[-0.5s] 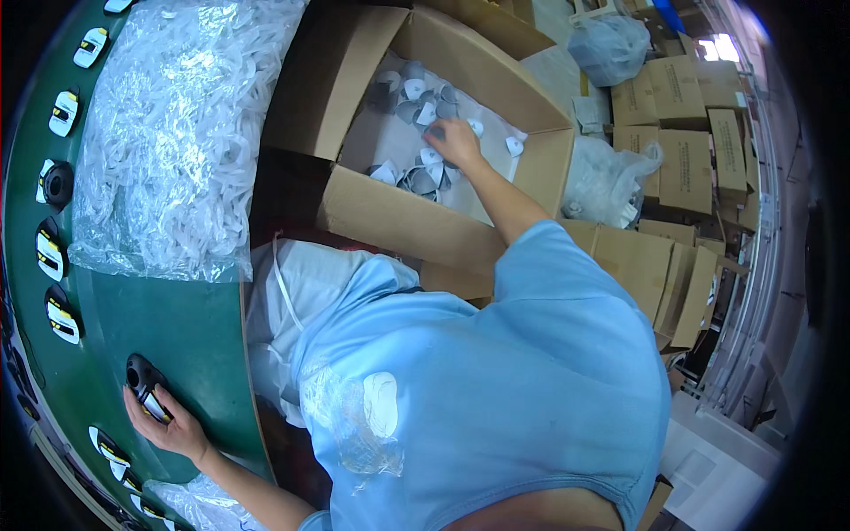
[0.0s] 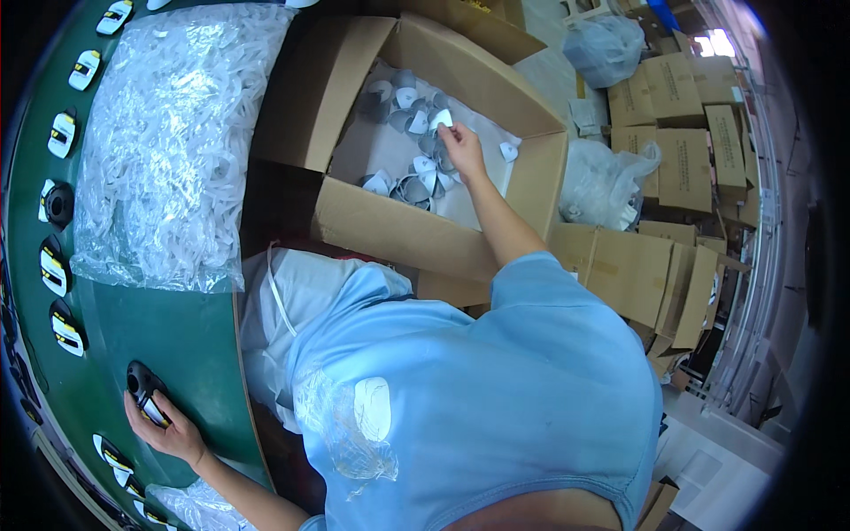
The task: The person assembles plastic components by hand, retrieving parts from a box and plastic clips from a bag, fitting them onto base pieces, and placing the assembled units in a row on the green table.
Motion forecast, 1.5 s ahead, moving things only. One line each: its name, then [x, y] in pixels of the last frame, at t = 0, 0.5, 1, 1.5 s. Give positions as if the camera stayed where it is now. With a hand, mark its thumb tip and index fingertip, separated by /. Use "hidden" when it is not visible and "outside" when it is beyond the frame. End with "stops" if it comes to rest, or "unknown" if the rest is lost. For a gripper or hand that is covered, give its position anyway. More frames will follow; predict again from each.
black, white and yellow mouse base: [149, 393] [153, 399] [158, 390] [163, 380]
white curved plastic cover: [441, 121] [380, 96] [138, 396] [149, 360]
left hand: [150, 392]/[125, 390] [160, 390]/[130, 393] [137, 424]/[145, 404] [178, 364]/[133, 365]
right hand: [435, 125]/[436, 132] [401, 99]/[397, 119] [154, 390]/[140, 378] [156, 361]/[135, 360]

